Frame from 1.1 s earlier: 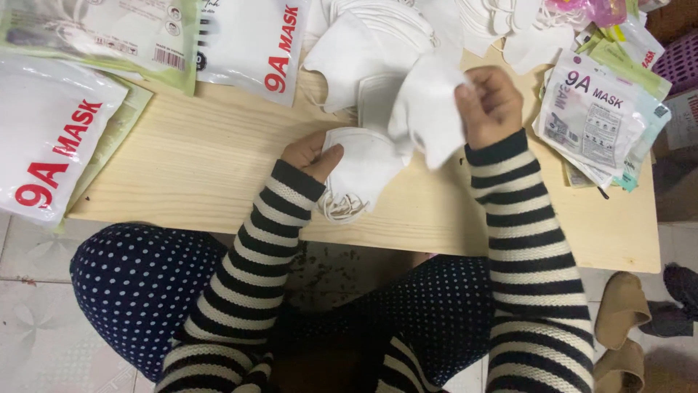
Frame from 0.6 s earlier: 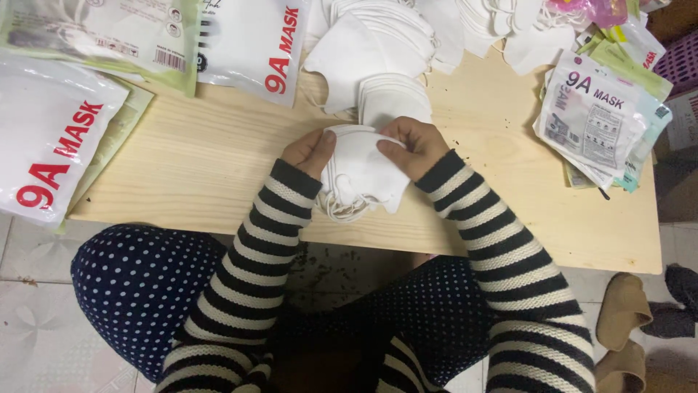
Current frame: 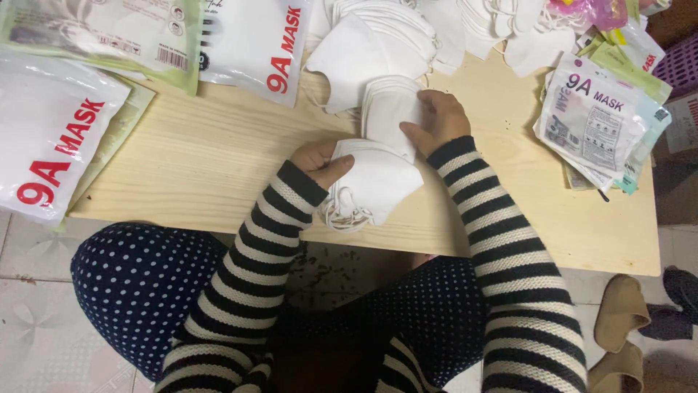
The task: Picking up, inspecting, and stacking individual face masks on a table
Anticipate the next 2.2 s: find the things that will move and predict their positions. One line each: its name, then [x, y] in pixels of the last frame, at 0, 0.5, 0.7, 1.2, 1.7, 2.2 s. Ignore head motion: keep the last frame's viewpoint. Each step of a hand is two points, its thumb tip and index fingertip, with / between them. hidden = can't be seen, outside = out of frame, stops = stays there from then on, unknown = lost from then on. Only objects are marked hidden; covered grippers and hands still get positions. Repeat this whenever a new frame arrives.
stack of white face masks: [365, 182] [365, 181] [365, 181] [363, 169] [354, 168] [366, 178]
white folded face mask: [380, 181] [378, 181] [378, 180] [371, 167] hidden hidden
white folded face mask: [394, 115] [396, 118] [397, 118] [433, 99] [373, 158] [382, 178]
left hand: [352, 158]/[352, 153] [350, 159]/[351, 159] [356, 152]/[357, 153] [343, 146]/[357, 134] [334, 124]/[337, 121] [359, 155]/[360, 140]
right hand: [405, 125]/[421, 96] [402, 124]/[414, 107] [401, 123]/[413, 116] [455, 103]/[462, 88] [382, 150]/[389, 140] [406, 118]/[423, 98]

